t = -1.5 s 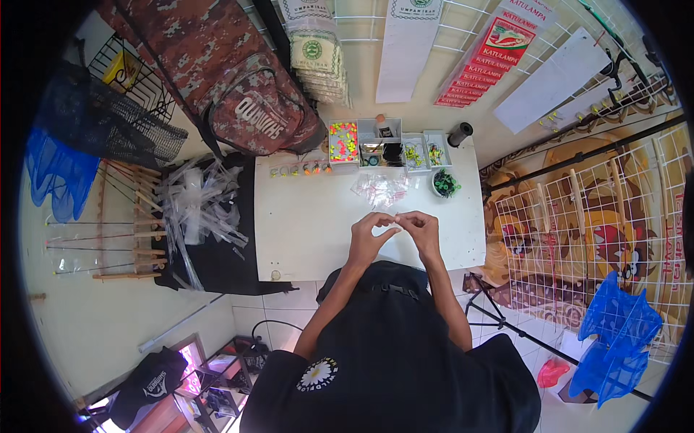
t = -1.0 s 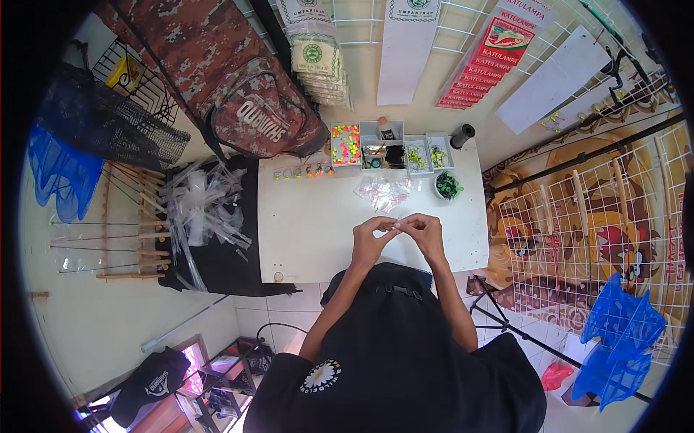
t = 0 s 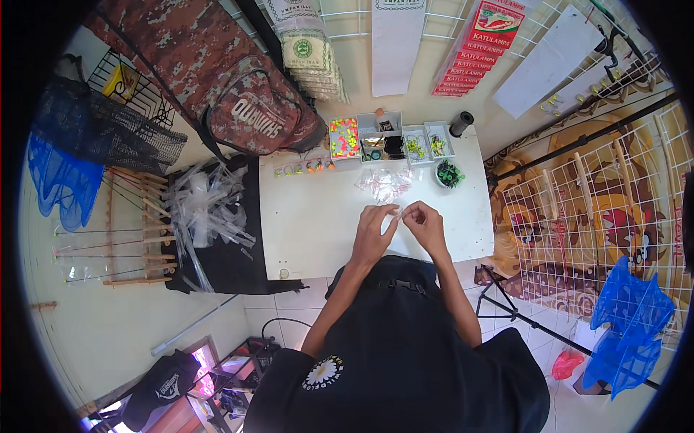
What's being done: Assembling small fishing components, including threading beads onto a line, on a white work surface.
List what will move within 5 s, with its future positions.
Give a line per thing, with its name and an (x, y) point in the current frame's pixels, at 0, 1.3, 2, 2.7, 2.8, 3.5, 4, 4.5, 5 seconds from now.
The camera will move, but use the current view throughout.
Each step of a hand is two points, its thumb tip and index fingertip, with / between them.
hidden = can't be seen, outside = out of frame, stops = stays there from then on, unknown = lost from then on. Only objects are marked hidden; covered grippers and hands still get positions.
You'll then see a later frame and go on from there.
small clear plastic bag: (399, 214) (393, 217) (377, 218) stops
left hand: (395, 221)/(394, 209) (397, 223)/(394, 213) (385, 226)/(380, 212) (381, 234)/(374, 214) (380, 234)/(374, 216) (378, 234)/(372, 221) (372, 227)/(365, 217) (391, 188)/(383, 173) (400, 201)/(401, 193)
right hand: (405, 217)/(407, 214) (414, 218)/(411, 213) (437, 170)/(434, 166) (417, 150)/(417, 149) (416, 151)/(416, 149) (419, 157)/(417, 153) (425, 141)/(423, 138) (418, 158)/(415, 148) (406, 202)/(401, 189)

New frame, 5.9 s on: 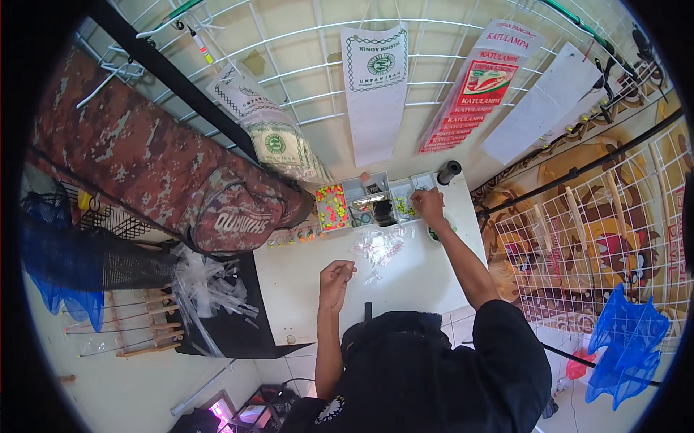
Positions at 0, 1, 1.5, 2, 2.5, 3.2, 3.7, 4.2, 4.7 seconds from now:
fishing line with yellow bead: hidden hidden hidden (418, 190) (419, 192) (403, 217) (377, 269) (362, 267) (373, 269)
left hand: (350, 267)/(352, 263) (339, 270)/(339, 265) (328, 287)/(329, 281) (314, 286)/(315, 280) (319, 287)/(320, 282) (353, 269)/(350, 261) (379, 273)/(376, 261) (364, 273)/(363, 268) (372, 276)/(373, 269)
right hand: (413, 202)/(412, 199) (410, 201)/(410, 198) (410, 195)/(411, 189) (414, 189)/(414, 184) (414, 189)/(415, 186) (405, 222)/(402, 215) (385, 274)/(387, 266) (403, 278)/(401, 270) (381, 286)/(385, 276)

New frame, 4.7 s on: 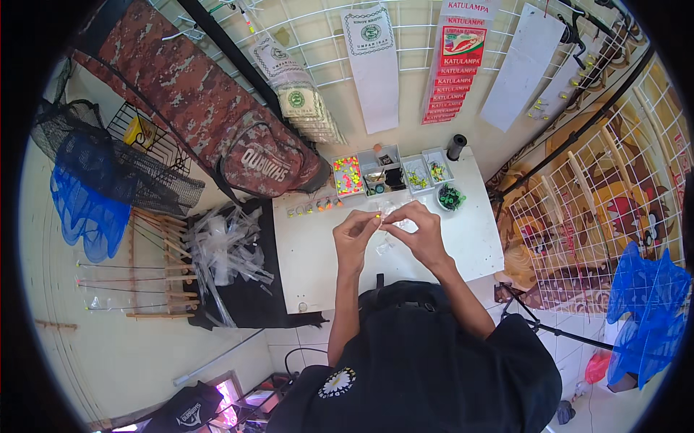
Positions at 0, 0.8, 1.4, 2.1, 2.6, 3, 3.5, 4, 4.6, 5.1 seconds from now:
fishing line with yellow bead: (378, 214) (389, 226) (401, 232) (338, 238) (341, 235) (338, 238) (345, 242) (381, 223) (388, 231) (390, 232)
small yellow bead piece: hidden hidden hidden hidden hidden hidden (423, 169) (382, 224) (389, 231) hidden
left hand: (379, 222)/(379, 215) (391, 230)/(386, 212) (402, 240)/(398, 221) (336, 238)/(331, 234) (340, 235)/(328, 224) (338, 239)/(326, 227) (345, 245)/(333, 233) (377, 223)/(364, 210) (383, 229)/(375, 216) (389, 231)/(381, 218)
right hand: (386, 229)/(389, 220) (405, 224)/(405, 219) (407, 231)/(411, 227) (431, 187)/(431, 187) (427, 186)/(426, 187) (423, 180)/(422, 175) (419, 167)/(419, 160) (385, 218)/(385, 208) (389, 228)/(392, 217) (393, 230)/(396, 221)

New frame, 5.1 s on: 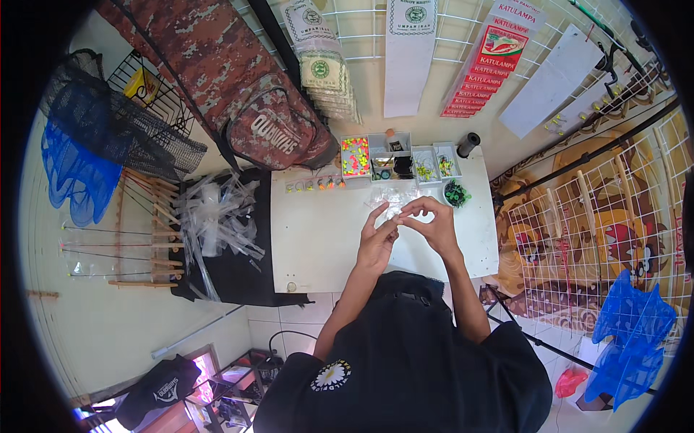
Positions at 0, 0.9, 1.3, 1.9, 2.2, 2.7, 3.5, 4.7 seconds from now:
fishing line with yellow bead: (396, 221) (396, 248) (392, 250) (405, 235) (408, 220) (412, 216) (411, 238) (411, 251)
left hand: (395, 220)/(386, 205) (398, 247)/(400, 206) (393, 250)/(399, 219) (390, 227)/(393, 205) (407, 227)/(408, 217) (405, 221)/(407, 219) (409, 239)/(408, 238) (402, 247)/(408, 237)
right hand: (400, 220)/(404, 211) (411, 243)/(407, 234) (415, 239)/(412, 232) (415, 229)/(416, 222) (416, 218)/(418, 212) (428, 196)/(429, 189) (412, 230)/(407, 229) (411, 241)/(425, 228)

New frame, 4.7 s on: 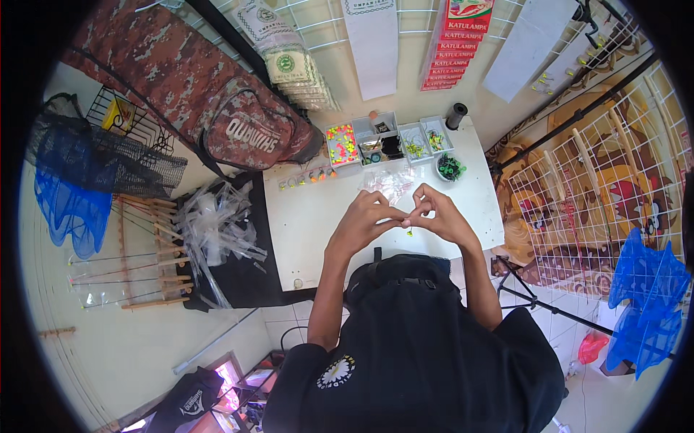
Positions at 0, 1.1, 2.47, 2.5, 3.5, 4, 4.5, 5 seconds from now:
fishing line with yellow bead: (409, 232) (404, 217) (423, 202) (423, 202) (421, 206) (433, 213) (440, 199) (436, 199)
left hand: (399, 228)/(404, 218) (390, 220)/(388, 216) (414, 203)/(413, 176) (414, 202)/(410, 174) (401, 197)/(399, 178) (415, 210)/(415, 202) (419, 211)/(416, 206) (408, 212)/(405, 207)
right hand: (407, 221)/(420, 206) (419, 217)/(416, 212) (426, 202)/(428, 197) (427, 201)/(429, 198) (421, 203)/(434, 194) (428, 208)/(437, 194) (439, 192)/(448, 179) (435, 193)/(444, 181)

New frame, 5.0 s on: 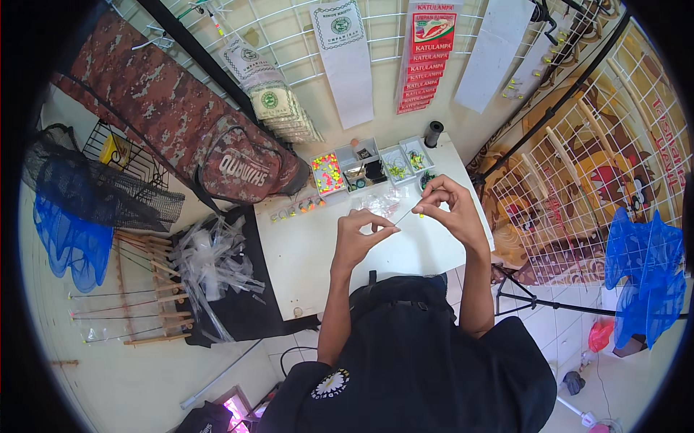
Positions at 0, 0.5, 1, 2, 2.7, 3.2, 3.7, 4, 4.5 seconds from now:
fishing line with yellow bead: (420, 214) (419, 216) (400, 227) (408, 222) (397, 229) (395, 231) (385, 228) stops
left hand: (395, 231)/(391, 226) (385, 227)/(384, 222) (391, 228)/(391, 205) (387, 215)/(375, 201) (389, 211)/(375, 201) (387, 213)/(373, 206) (382, 209)/(369, 207) stops
right hand: (417, 209)/(425, 196) (416, 210)/(424, 198) (405, 220)/(409, 208) (403, 218)/(407, 208) (396, 223)/(390, 215) (391, 228)/(388, 225) (386, 222)/(386, 218) (386, 222)/(386, 217) (385, 226)/(388, 222)

